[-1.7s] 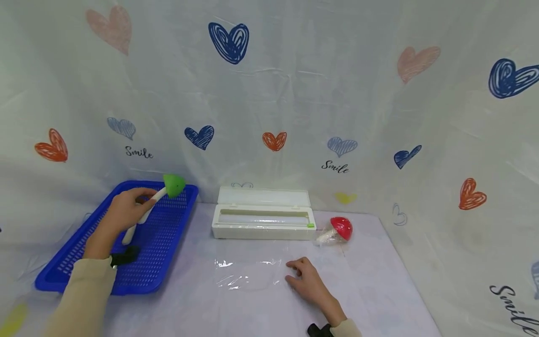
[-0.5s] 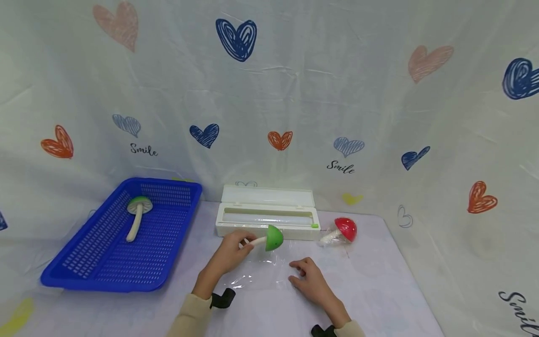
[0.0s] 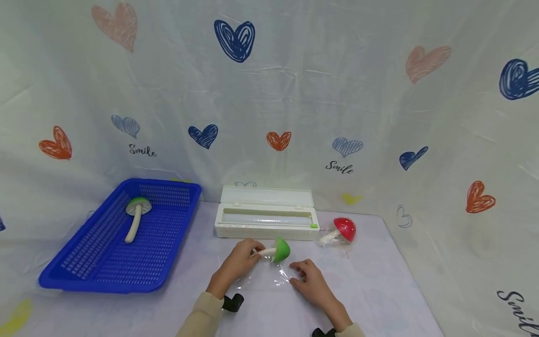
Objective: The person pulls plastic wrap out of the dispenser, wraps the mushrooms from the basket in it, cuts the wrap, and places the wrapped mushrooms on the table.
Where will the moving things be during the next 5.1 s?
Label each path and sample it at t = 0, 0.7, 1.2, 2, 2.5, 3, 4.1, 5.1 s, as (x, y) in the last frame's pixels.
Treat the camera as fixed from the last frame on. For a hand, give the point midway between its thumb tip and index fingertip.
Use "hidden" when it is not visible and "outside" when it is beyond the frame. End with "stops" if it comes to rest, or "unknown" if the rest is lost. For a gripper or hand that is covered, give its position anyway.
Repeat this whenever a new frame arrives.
sheet of clear plastic wrap: (266, 271) (273, 269) (276, 269) (273, 254) (265, 251) (260, 256) (258, 253) (262, 249)
left hand: (260, 256) (261, 259) (263, 261) (264, 264) (263, 263) (240, 271) (230, 261) (240, 260)
right hand: (288, 278) (305, 281) (308, 292) (300, 243) (277, 243) (274, 247) (272, 245) (279, 252)

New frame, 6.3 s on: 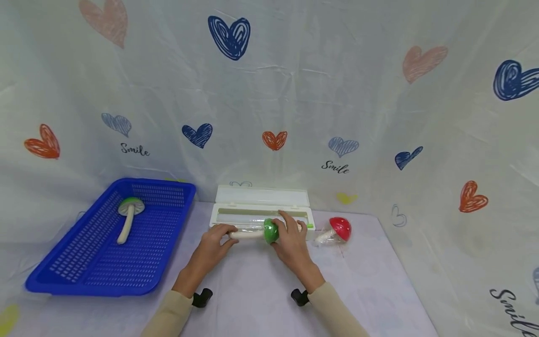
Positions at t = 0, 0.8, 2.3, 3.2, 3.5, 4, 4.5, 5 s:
green-capped toy mushroom: (258, 233) (264, 232) (273, 226) (269, 252) (265, 257) (267, 253) (266, 249) (276, 248)
sheet of clear plastic wrap: (253, 228) (259, 229) (268, 225) (264, 250) (261, 255) (260, 254) (266, 247) (292, 244)
left hand: (234, 238) (237, 239) (240, 233) (239, 256) (237, 261) (241, 254) (239, 247) (271, 230)
right hand: (270, 234) (276, 231) (287, 227) (282, 257) (279, 261) (277, 255) (289, 237) (301, 226)

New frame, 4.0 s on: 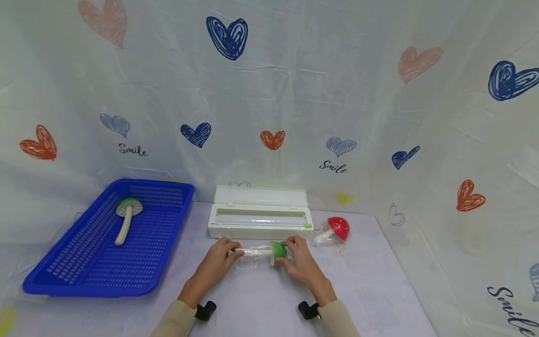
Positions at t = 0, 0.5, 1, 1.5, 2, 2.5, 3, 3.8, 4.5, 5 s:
green-capped toy mushroom: (265, 253) (266, 249) (275, 246) stops
green slide cutter of the wrap dispenser: (307, 225) (307, 225) (307, 225) (307, 225) (310, 224) (309, 224) (308, 226) (290, 225) (281, 225) (273, 224)
left hand: (240, 254) (238, 248) (270, 230) (295, 228) (306, 226) (306, 228) (304, 228) (287, 229) (278, 228) (268, 229)
right hand: (276, 255) (288, 237) (299, 226) stops

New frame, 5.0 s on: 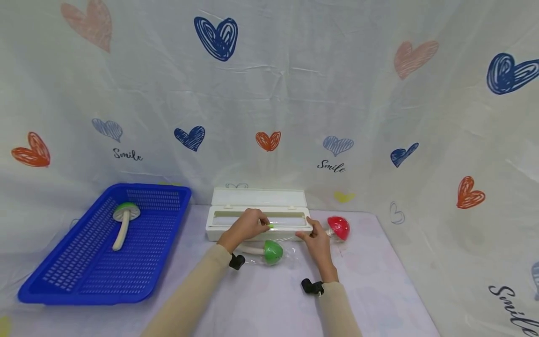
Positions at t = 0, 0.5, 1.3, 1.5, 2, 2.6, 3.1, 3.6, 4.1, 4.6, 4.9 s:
green-capped toy mushroom: (264, 251) (264, 251) (264, 251) (264, 251) (264, 251) (264, 251) (264, 251) (264, 251) (264, 251) (251, 266) (255, 264)
sheet of clear plastic wrap: (266, 251) (266, 251) (266, 251) (266, 251) (266, 251) (266, 251) (266, 251) (266, 251) (266, 251) (249, 265) (253, 263)
green slide cutter of the wrap dispenser: (270, 226) (265, 225) (260, 225) (252, 225) (242, 226) (234, 226) (222, 225) (217, 225) (214, 225) stops
left hand: (266, 230) (261, 230) (255, 231) (249, 230) (238, 230) (228, 230) (216, 229) (211, 228) (208, 228) (203, 227) (203, 227)
right hand: (299, 227) (299, 227) (298, 227) (298, 228) (298, 228) (298, 228) (299, 228) (302, 228) (309, 231) (267, 267) (272, 268)

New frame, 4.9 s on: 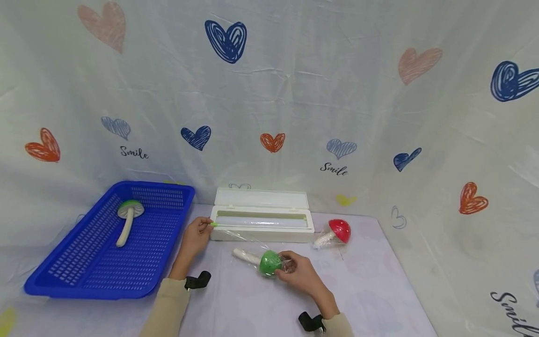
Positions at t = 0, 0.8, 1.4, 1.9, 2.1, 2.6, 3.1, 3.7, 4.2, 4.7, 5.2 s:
green-capped toy mushroom: (260, 261) (274, 272) (260, 280) (260, 278) (261, 274) (261, 267) (262, 261) (265, 262) (270, 264) (286, 264) (304, 264)
sheet of clear plastic wrap: (259, 258) (270, 268) (260, 276) (258, 278) (259, 275) (260, 270) (261, 264) (263, 262) (268, 264) (285, 264) (302, 264)
left hand: (206, 226) (213, 229) (242, 277) (232, 279) (231, 279) (232, 272) (234, 272) (234, 268) (242, 265) unknown
right hand: (274, 268) (288, 276) (277, 283) (279, 276) (278, 271) (278, 267) (276, 262) (280, 260) (283, 259) (302, 258) (321, 256)

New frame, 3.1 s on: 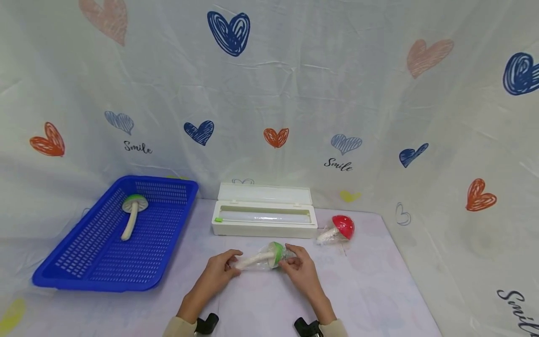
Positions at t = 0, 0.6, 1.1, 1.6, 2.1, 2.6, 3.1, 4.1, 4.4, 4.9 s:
green-capped toy mushroom: (265, 256) (268, 258) (273, 260) (289, 260) (307, 260) (324, 258) (328, 257) (337, 253) (341, 251) (344, 251)
sheet of clear plastic wrap: (264, 259) (266, 258) (271, 260) (288, 260) (305, 260) (321, 257) (325, 256) (335, 251) (338, 249) (342, 249)
right hand: (279, 257) (283, 255) (286, 255) (305, 253) (324, 252) (340, 251) (344, 249) (355, 246) (361, 246) (359, 234)

